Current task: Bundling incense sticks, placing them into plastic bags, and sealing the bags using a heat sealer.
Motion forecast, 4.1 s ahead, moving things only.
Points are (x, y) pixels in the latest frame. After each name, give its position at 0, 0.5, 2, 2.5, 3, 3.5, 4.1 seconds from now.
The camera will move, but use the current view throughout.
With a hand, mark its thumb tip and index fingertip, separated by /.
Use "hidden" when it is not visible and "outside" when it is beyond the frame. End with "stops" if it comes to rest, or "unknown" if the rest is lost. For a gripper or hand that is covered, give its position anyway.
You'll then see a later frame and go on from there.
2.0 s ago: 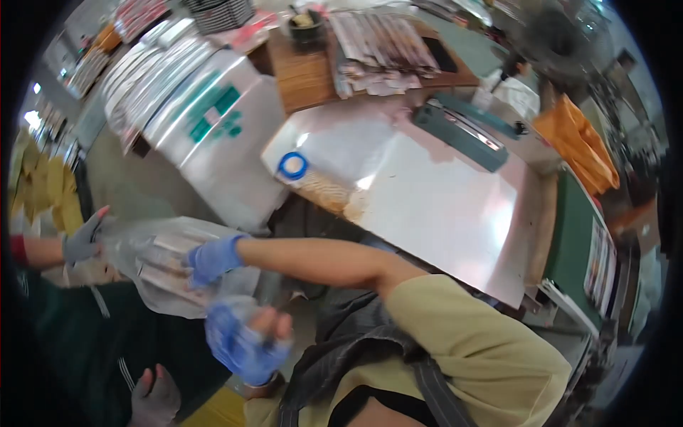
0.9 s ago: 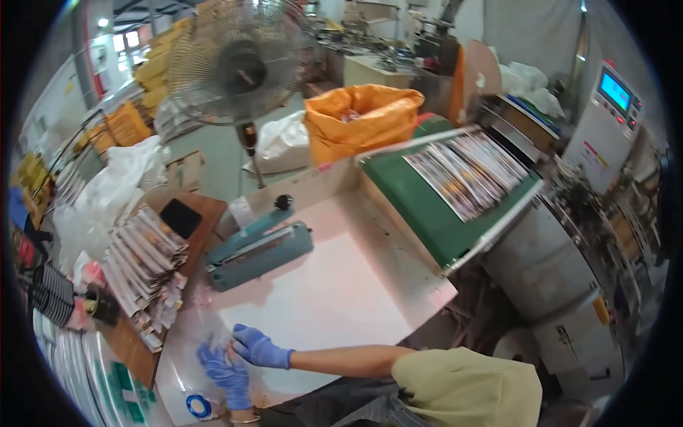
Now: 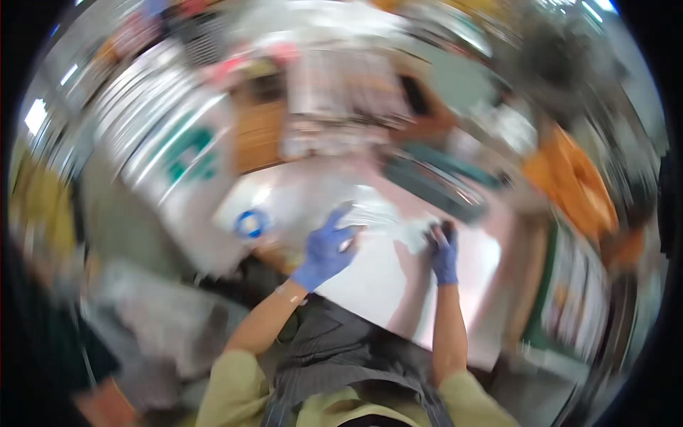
bundle of wrapped incense packets: (574, 290) (574, 294) (464, 282) (487, 295) (405, 339) (387, 330) (473, 282)
clear plastic bag: (374, 213) (361, 226) (361, 226) (361, 226) (361, 226) (387, 306) (482, 277)
left hand: (357, 237)/(366, 226) (461, 264)/(467, 241) (487, 262)/(482, 248) (470, 325)/(477, 235) (347, 259)/(337, 245) (363, 356)/(375, 343) (449, 201)/(450, 204)
right hand: (440, 233)/(450, 221) (579, 329)/(581, 321) (488, 260)/(477, 252) (483, 343)/(534, 267) (418, 277)/(402, 277) (400, 350)/(394, 334) (520, 281)/(532, 278)

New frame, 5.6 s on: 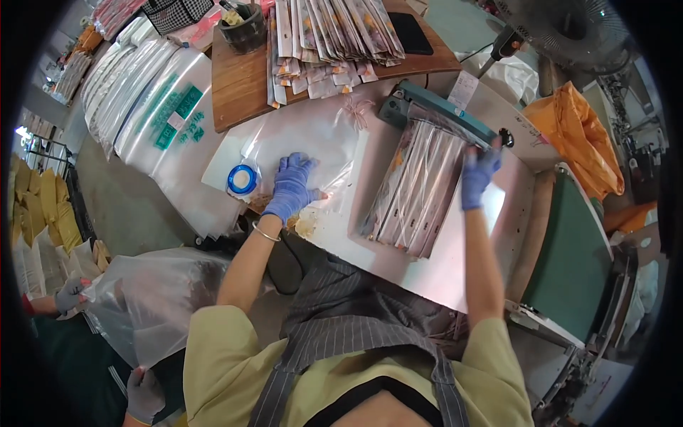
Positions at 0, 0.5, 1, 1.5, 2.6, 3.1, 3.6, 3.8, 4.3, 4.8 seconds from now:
bundle of wrapped incense packets: (414, 190) (393, 199) (408, 203) stops
clear plastic bag: (416, 185) (395, 195) (410, 198) stops
clear plastic bag: (304, 149) (315, 152) (343, 139) (348, 132) (354, 131) (373, 151) (378, 153) (384, 155) stops
teal heat sealer: (440, 120) (453, 129) stops
left hand: (329, 184)/(322, 175) (325, 174)/(318, 172) (336, 147)/(335, 145) (344, 144)/(336, 150) (339, 143)/(325, 143) (375, 177)/(377, 160) (313, 165)/(328, 137) (391, 200)/(404, 194) (476, 196)/(475, 166) (479, 201)/(482, 180)
right hand: (488, 147)/(495, 138) (421, 188)/(435, 178) (352, 158)/(361, 150) (355, 152)/(354, 155) (348, 151)/(355, 147) (387, 186)/(393, 191) (419, 149)/(453, 129) (465, 229)/(473, 223) (473, 309)/(488, 303) (475, 312)/(491, 304)

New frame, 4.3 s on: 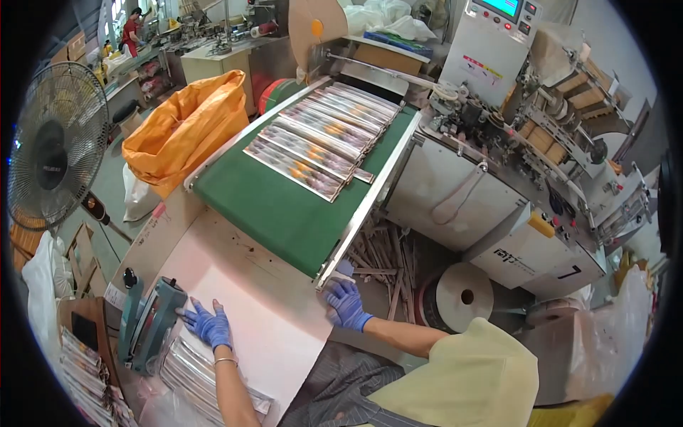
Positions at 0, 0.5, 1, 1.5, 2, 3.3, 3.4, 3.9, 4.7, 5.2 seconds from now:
bundle of wrapped incense packets: (323, 139) (323, 139) (323, 139) (323, 139) (315, 177) (257, 313) (232, 302) (242, 338) outside (343, 378)
clear plastic bag: (165, 409) (165, 409) (165, 409) (165, 409) (165, 409) (165, 409) (165, 409) (165, 409) outside (283, 341)
left hand: (214, 304)/(188, 302) (218, 304)/(200, 297) (218, 305)/(200, 297) (233, 290)/(213, 280) (248, 297)/(225, 285) (248, 303)/(223, 294) (253, 317)/(189, 294) (265, 348)/(189, 314) outside (323, 373)/(311, 368)
right hand: (332, 308)/(325, 293) (333, 308)/(325, 291) (333, 311)/(327, 294) (365, 295)/(352, 291) (373, 98)/(384, 91) (248, 296)/(241, 299) (249, 303)/(224, 286) (282, 362)/(215, 304) outside (321, 333)/(285, 313)

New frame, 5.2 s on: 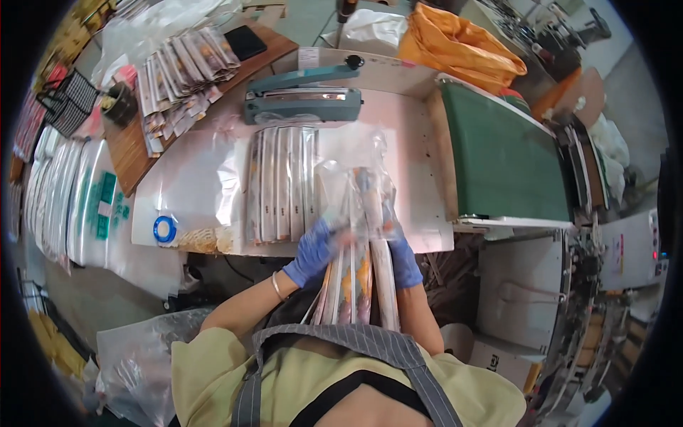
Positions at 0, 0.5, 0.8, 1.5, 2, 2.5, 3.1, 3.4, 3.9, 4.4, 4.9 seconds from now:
bundle of wrapped incense packets: (284, 185) (284, 185) (284, 185) (284, 185) (284, 185) (284, 185) hidden hidden hidden hidden (348, 217)
clear plastic bag: (284, 180) (284, 180) (284, 180) (284, 180) (284, 180) (284, 180) hidden hidden hidden hidden (346, 214)
bundle of wrapped incense packets: (355, 254) (347, 249) (363, 239) (378, 138) (380, 171) (284, 182) (293, 194) (309, 191) (232, 190) (298, 224) (343, 210)
clear plastic bag: (355, 197) (347, 222) (362, 230) (380, 130) (379, 159) (287, 171) (299, 181) (317, 177) (238, 180) (302, 213) (341, 204)
teal heat sealer: (303, 98) (303, 98) (303, 98) (303, 98) (303, 98) (287, 100) (312, 101) stops
left hand: (349, 238)/(351, 226) (317, 224)/(325, 226) (329, 246)/(324, 236) (330, 79)/(323, 80) (379, 141)/(375, 134) (262, 134)/(271, 138) (259, 153)/(278, 154) (280, 177)/(269, 164) (199, 214)/(197, 207) (268, 222)/(261, 220) (339, 229)/(324, 216)
right hand: (380, 222)/(373, 190) (361, 216)/(353, 206) (387, 242)/(372, 240) (444, 93)/(450, 86) (369, 66)/(373, 65) (335, 79)/(333, 77) (312, 210)/(322, 178) (553, 150)/(561, 146) (578, 135)/(596, 142) (561, 133)/(554, 123) (362, 212)/(348, 209)

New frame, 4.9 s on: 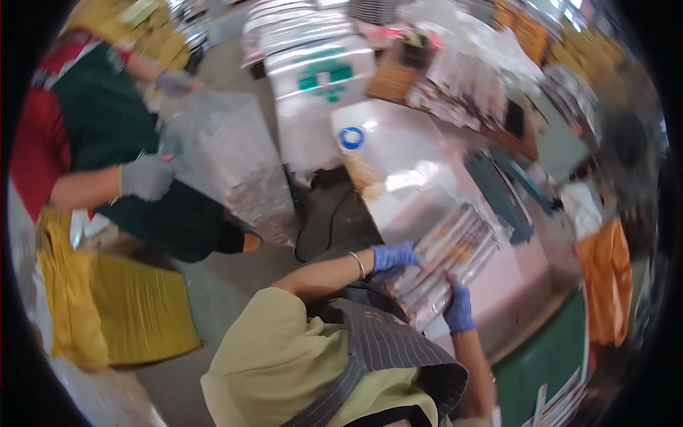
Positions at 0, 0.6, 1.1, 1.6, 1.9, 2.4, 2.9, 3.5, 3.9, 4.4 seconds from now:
bundle of wrapped incense packets: (435, 272) (156, 90) (182, 159) hidden hidden hidden hidden hidden hidden hidden
clear plastic bag: (438, 269) (156, 90) (182, 158) hidden hidden hidden hidden hidden hidden hidden
bundle of wrapped incense packets: (446, 259) (172, 75) (194, 163) (207, 129) hidden hidden hidden hidden hidden hidden
clear plastic bag: (450, 254) (172, 75) (194, 163) (207, 129) hidden hidden hidden hidden hidden hidden
clear plastic bag: (411, 165) (411, 165) (411, 165) (411, 165) (397, 162) (410, 158) (423, 172) (401, 163) stops
bundle of wrapped incense packets: (560, 408) (560, 408) (560, 408) (560, 408) (560, 408) (560, 408) (560, 408) (560, 408) (529, 367) (528, 336)
single wrapped incense packet: (540, 406) (540, 406) (540, 406) (540, 406) (540, 406) (540, 406) (540, 406) (453, 260) (466, 284) (458, 299)
left hand: (427, 267)/(427, 253) (239, 165)/(233, 161) (236, 194)/(240, 184) (367, 170)/(363, 167) (395, 177)/(392, 173) (401, 132)/(399, 129) (414, 164)/(423, 151) (454, 246)/(462, 220) (481, 293)/(499, 281) (518, 292)/(522, 275)
right hand: (449, 277)/(442, 268) (178, 99)/(210, 43) (200, 177)/(201, 149) (407, 159)/(407, 156) (443, 285)/(444, 280) (432, 177)/(433, 180) (442, 197)/(455, 185) (447, 271)/(455, 263) (541, 423)/outside (562, 361)/(560, 368)

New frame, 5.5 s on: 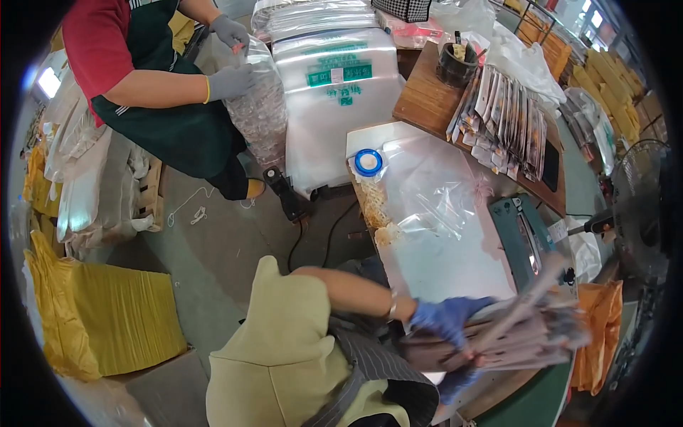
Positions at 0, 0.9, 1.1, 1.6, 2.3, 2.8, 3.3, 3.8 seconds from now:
bundle of wrapped incense packets: (502, 336) (521, 317) (521, 320) (530, 317) (466, 347) (444, 323) (439, 301) (410, 315)
left hand: (469, 360)/(506, 306) (484, 335)/(558, 280) (492, 336)/(563, 282) (550, 323)/(589, 291) (465, 330)/(464, 327) (469, 298)/(466, 283) (477, 280)/(467, 246) (419, 311)/(424, 279)
right hand: (482, 358)/(479, 345) (502, 336)/(523, 319) (512, 346)/(536, 328) (579, 302)/(596, 295) (463, 301)/(470, 288) (481, 276)/(478, 274) (484, 285)/(482, 284) (434, 327)/(440, 319)

